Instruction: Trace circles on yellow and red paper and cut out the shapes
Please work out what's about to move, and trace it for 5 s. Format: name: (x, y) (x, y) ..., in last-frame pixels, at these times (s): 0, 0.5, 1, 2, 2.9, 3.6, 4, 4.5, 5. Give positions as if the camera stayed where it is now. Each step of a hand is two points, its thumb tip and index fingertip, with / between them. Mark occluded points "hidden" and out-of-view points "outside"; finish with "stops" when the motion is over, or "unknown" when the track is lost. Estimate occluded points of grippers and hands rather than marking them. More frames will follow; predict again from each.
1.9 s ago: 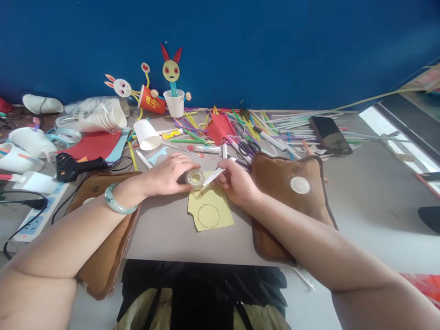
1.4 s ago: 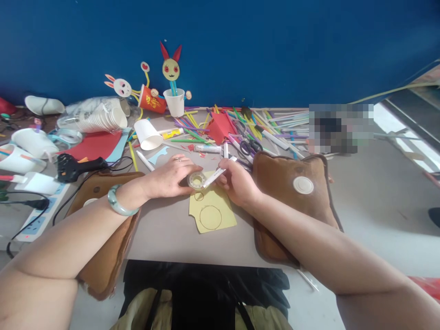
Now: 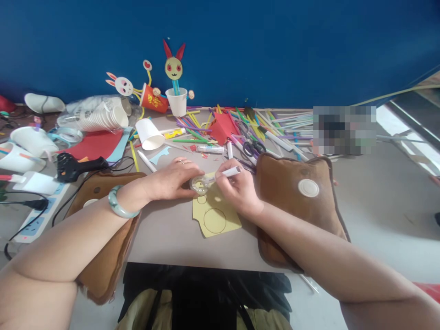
white marker pen: (225, 174) (218, 188) (217, 188) (215, 184) (219, 181) (211, 190) (209, 189) (201, 187) (204, 165)
right hand: (218, 173)/(221, 177) (209, 185)/(212, 190) (208, 185)/(211, 190) (206, 183)/(208, 186) (209, 179)/(212, 183) (204, 188)/(204, 190) (203, 188)/(203, 191) (197, 184)/(201, 189) (199, 166)/(210, 180)

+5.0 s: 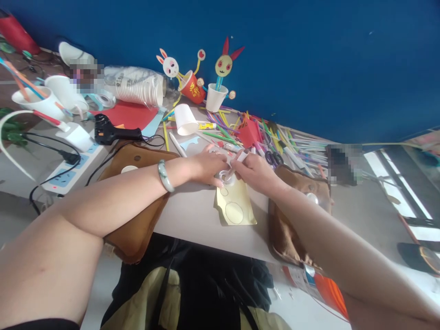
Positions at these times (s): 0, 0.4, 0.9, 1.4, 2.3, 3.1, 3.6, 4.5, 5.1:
clear tape roll: (226, 175) (225, 172) (224, 177) (222, 156) (222, 152) (233, 164) (233, 167) (230, 173) (234, 174)
white marker pen: (238, 160) (246, 165) (262, 173) (246, 169) (246, 165) (253, 163) (255, 166) (255, 170) (256, 169)
yellow paper with traced circles: (234, 202) (234, 202) (234, 202) (235, 200) (230, 197) (227, 191) (238, 194) (235, 200) (235, 200)
left hand: (222, 186)/(225, 176) (223, 184)/(221, 176) (225, 186)/(226, 175) (224, 168)/(227, 151) (219, 160)/(230, 144) (230, 173)/(242, 155) (228, 175)/(242, 157) (230, 183)/(235, 169) (238, 185)/(238, 169)
right hand: (232, 161)/(241, 175) (239, 161)/(240, 176) (259, 168)/(253, 164) (242, 184)/(237, 179) (241, 181)/(235, 172) (246, 181)/(240, 170) (244, 183)/(243, 170) (239, 188)/(244, 171) (241, 187)/(246, 173)

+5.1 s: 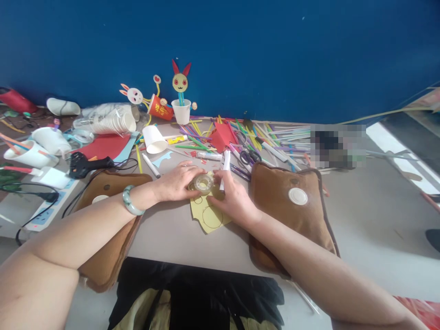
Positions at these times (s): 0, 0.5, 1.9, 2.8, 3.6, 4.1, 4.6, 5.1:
clear tape roll: (203, 182) (203, 180) (179, 148) (175, 144) (178, 145) (179, 145) (178, 144) (193, 165)
white marker pen: (224, 174) (223, 174) (209, 144) (209, 137) (239, 125) (214, 178) (211, 192) (219, 186)
yellow paper with traced circles: (209, 209) (208, 209) (178, 183) (177, 173) (169, 158) stops
small red paper piece: (222, 137) (222, 137) (222, 137) (222, 137) (219, 132) (195, 182) (194, 187) (201, 191)
left hand: (207, 194)/(207, 177) (204, 191)/(206, 174) (185, 152)/(184, 150) (177, 146)/(175, 140) (180, 147)/(177, 140) (181, 148)/(178, 140) (180, 146)/(178, 138) (194, 172)/(195, 153)
right hand: (214, 194)/(213, 180) (210, 198)/(212, 179) (193, 169)/(196, 157) (200, 159)/(198, 149) (232, 140)/(228, 133) (208, 200)/(205, 193) (204, 212)/(199, 201) (212, 201)/(210, 197)

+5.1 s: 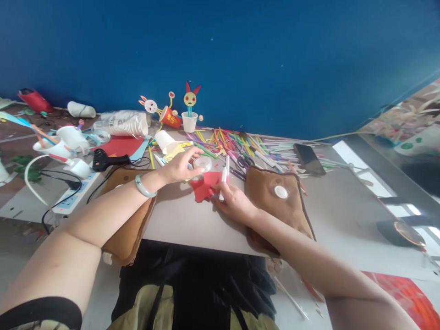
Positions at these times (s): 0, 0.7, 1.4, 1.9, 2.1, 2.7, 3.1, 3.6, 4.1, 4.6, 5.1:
clear tape roll: (202, 164) (206, 185) (203, 192) (201, 186) stops
white marker pen: (223, 182) (226, 185) (225, 186) (224, 185) (224, 185) (223, 185) (223, 184) (235, 189) (221, 181) (218, 186) (216, 188)
left hand: (203, 169)/(204, 154) (208, 193)/(210, 180) (205, 201)/(202, 192) (205, 195)/(202, 185) (206, 192)/(202, 183) (207, 194)/(203, 182) (206, 194)/(203, 182) (201, 193)/(202, 184) stops
right hand: (216, 195)/(215, 191) (217, 197)/(217, 194) (220, 197)/(219, 195) (219, 196)/(219, 196) (219, 196)/(219, 196) (218, 196)/(219, 196) (219, 196)/(218, 196) (227, 199)/(222, 179) (213, 180)/(213, 182) (210, 186)/(212, 187) (208, 187)/(209, 188)

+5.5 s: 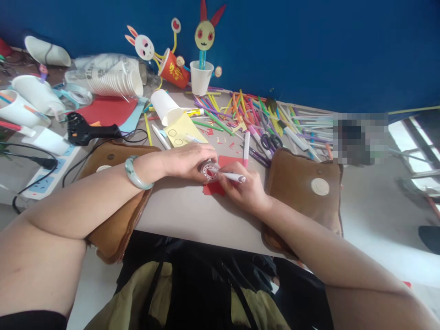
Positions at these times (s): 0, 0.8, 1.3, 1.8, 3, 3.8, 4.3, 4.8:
clear tape roll: (210, 171) (210, 171) (211, 170) (210, 171) (211, 173) (215, 178) (218, 184) (219, 184)
white marker pen: (230, 176) (231, 175) (228, 173) (224, 164) (258, 157) (238, 162) stops
small red paper piece: (219, 177) (219, 177) (219, 177) (219, 177) (219, 177) (225, 174) stops
left hand: (210, 179)/(212, 170) (213, 181)/(212, 170) (214, 181)/(211, 170) (209, 178)/(210, 169) (211, 181)/(211, 169) (215, 187)/(218, 174) (220, 194)/(223, 182) (222, 193)/(225, 180)
right hand: (219, 174)/(220, 174) (219, 174)/(222, 174) (219, 174)/(220, 174) (215, 164)/(219, 169) (244, 153)/(238, 155) (234, 177)/(228, 169) (236, 177)/(229, 172) (236, 175)/(227, 168)

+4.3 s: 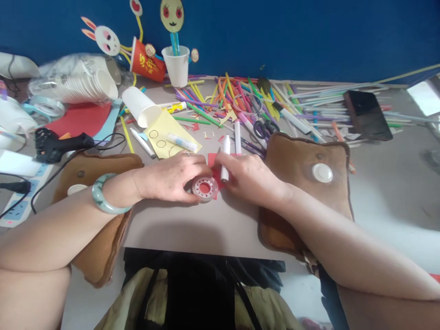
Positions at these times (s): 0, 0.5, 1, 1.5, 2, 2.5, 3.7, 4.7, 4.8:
white marker pen: (225, 159) (225, 158) (223, 158) (286, 198) (237, 192) (227, 197) (229, 191) (221, 171) (221, 170)
right hand: (226, 175)/(218, 170) (226, 173)/(216, 166) (224, 171)/(215, 164) (249, 190)/(234, 183) (219, 188)/(222, 192) (214, 192)/(218, 196) (214, 188)/(219, 190) (211, 172)/(217, 182) (210, 170)/(217, 183)

